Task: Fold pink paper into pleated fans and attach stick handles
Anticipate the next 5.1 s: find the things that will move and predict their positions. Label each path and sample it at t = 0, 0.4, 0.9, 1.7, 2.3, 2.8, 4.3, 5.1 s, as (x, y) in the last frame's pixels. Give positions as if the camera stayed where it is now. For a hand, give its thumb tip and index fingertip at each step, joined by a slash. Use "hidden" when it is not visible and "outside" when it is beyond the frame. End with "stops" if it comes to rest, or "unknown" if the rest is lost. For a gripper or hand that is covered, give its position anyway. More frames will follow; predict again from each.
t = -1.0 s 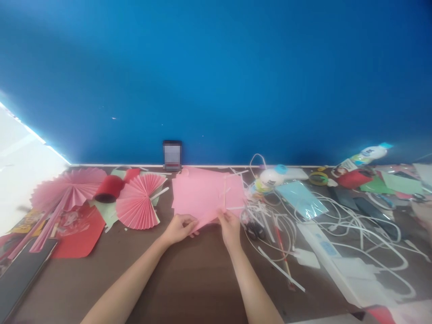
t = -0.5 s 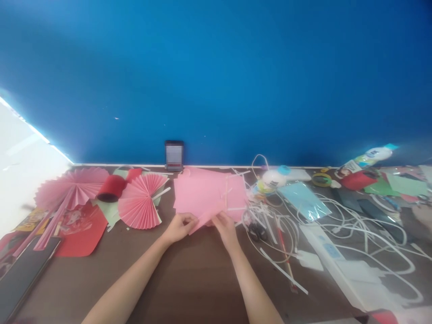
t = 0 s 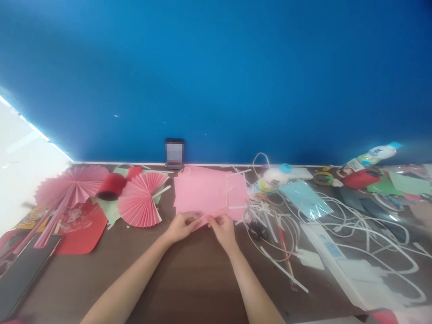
folded pink paper strip: (205, 220) (207, 217) (205, 210) (199, 217) (199, 212) (200, 210) (201, 217) (200, 214)
left hand: (200, 220)/(202, 225) (202, 219)/(204, 222) (201, 216)/(202, 219) (189, 205)/(192, 207) (184, 201)/(184, 197) (186, 203)/(185, 198) (189, 213)/(191, 213) (189, 213)/(189, 208)

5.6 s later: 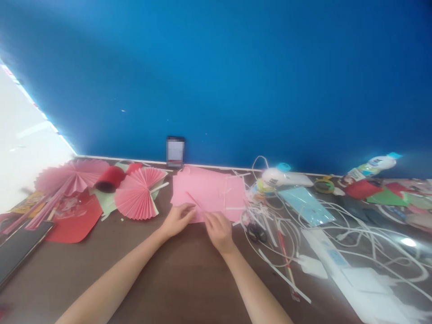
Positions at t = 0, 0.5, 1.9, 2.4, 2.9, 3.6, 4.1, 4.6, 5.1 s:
folded pink paper strip: (198, 205) (199, 212) (195, 212) (196, 212) (195, 213) (196, 214) (195, 213) (196, 219) (197, 219)
left hand: (193, 209)/(195, 209) (195, 214)/(200, 213) (188, 208)/(192, 207) (190, 210)/(193, 210) (190, 210)/(192, 209) (190, 215)/(189, 217) (185, 212)/(190, 211) (184, 220)/(185, 224) (183, 224)/(188, 221)
right hand: (206, 218)/(201, 213) (202, 215)/(199, 206) (205, 213)/(200, 210) (205, 212)/(203, 214) (201, 216)/(200, 215) (204, 215)/(203, 217) (205, 213)/(202, 212) (209, 216)/(206, 221) (209, 223)/(204, 223)

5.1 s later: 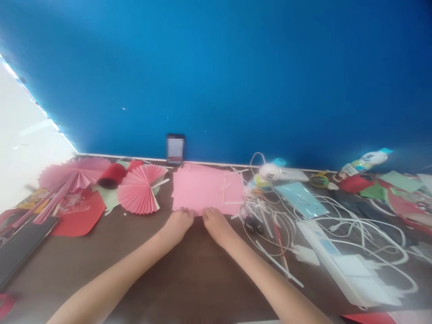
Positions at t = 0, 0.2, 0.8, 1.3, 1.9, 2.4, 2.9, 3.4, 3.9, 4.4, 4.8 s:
folded pink paper strip: (198, 213) (195, 212) (201, 204) (206, 203) (207, 204) (209, 201) (202, 196) (197, 201) (194, 204) (193, 201) (193, 198)
left hand: (184, 218)/(189, 215) (188, 209)/(187, 210) (204, 212)/(202, 210) (204, 206)/(203, 214) (205, 208)/(204, 214) (204, 204)/(205, 208) (193, 194)/(192, 193) (191, 192)/(191, 193) (187, 189)/(190, 193) stops
right hand: (209, 217)/(204, 217) (209, 220)/(203, 216) (208, 196)/(207, 197) (209, 196)/(208, 198) (218, 193)/(215, 197) (222, 192)/(218, 194) (213, 195)/(211, 196) (200, 206)/(199, 209) (196, 205)/(196, 212) (198, 204)/(196, 212) (200, 203)/(196, 210)

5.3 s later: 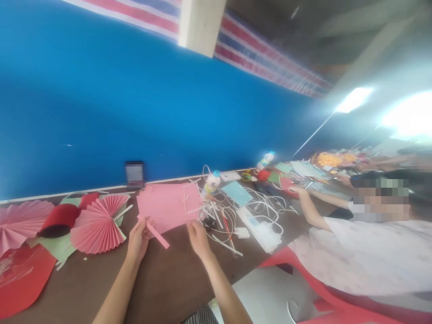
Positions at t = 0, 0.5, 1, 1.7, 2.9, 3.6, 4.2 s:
folded pink paper strip: (157, 234) (155, 236) (160, 240) (160, 241) (148, 234) (148, 228) (149, 228)
white tape roll: hidden hidden hidden (218, 203) (155, 215) (153, 213) (151, 212)
black-handled scissors: (208, 221) (215, 219) (214, 219) (219, 224) stops
left hand: (146, 220)/(148, 217) (150, 219)/(153, 217) (154, 220)/(158, 219) (157, 220)/(162, 221) (143, 215)/(147, 215) stops
right hand: (190, 224)/(186, 225) (216, 221)/(218, 218) (208, 222)/(207, 223) (225, 200)/(224, 204) (164, 214)/(163, 207) (158, 221)/(161, 209) (157, 222)/(156, 214)

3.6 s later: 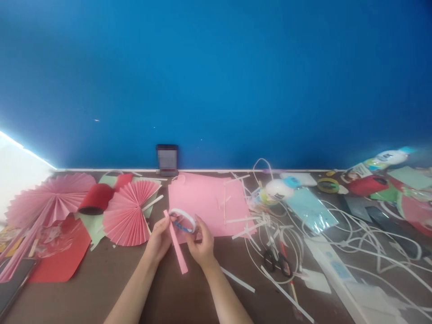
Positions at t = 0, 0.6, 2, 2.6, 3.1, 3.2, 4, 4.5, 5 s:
folded pink paper strip: (175, 242) (176, 241) (167, 245) (177, 238) (184, 242) (186, 238) (180, 224) (177, 224) (183, 233)
white tape roll: (183, 221) (181, 218) (182, 221) (189, 219) (202, 218) (200, 219) (190, 226) (184, 233) (209, 232)
left hand: (170, 218)/(174, 219) (171, 216)/(176, 216) (163, 214)/(165, 218) (168, 213)/(171, 213) (179, 217)/(183, 214) (178, 217)/(182, 213) (173, 215)/(174, 208) (171, 219)/(160, 216) (179, 221)/(174, 208)
right hand: (188, 232)/(194, 217) (187, 233)/(187, 223) (193, 228)/(191, 221) (199, 220)/(199, 217) (210, 218)/(209, 215) (205, 220)/(206, 213) (189, 231)/(201, 216) (188, 228)/(199, 216) (218, 222)/(216, 219)

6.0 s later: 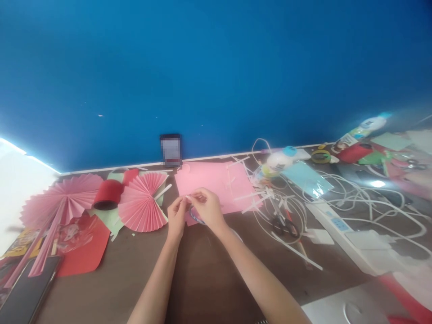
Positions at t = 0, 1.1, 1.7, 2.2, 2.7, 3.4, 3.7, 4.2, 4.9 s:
folded pink paper strip: (191, 206) (193, 206) (198, 203) (201, 203) (201, 203) (202, 203) (203, 204) (211, 211) (204, 219)
white tape roll: (197, 213) (197, 207) (228, 199) (234, 200) hidden hidden hidden hidden hidden
left hand: (187, 198)/(192, 196) (177, 197)/(183, 199) (178, 198)/(183, 199) (180, 198)/(185, 201) (179, 198)/(185, 201) (178, 197)/(182, 200) (178, 197)/(182, 200) (199, 209)/(202, 198) (207, 215)/(208, 216)
right hand: (190, 196)/(191, 197) (197, 208)/(195, 202) (227, 209)/(210, 204) (234, 207)/(211, 201) (238, 211)/(213, 201) (222, 212)/(217, 195) (229, 204)/(222, 201) (223, 211)/(220, 214) (215, 214)/(211, 216)

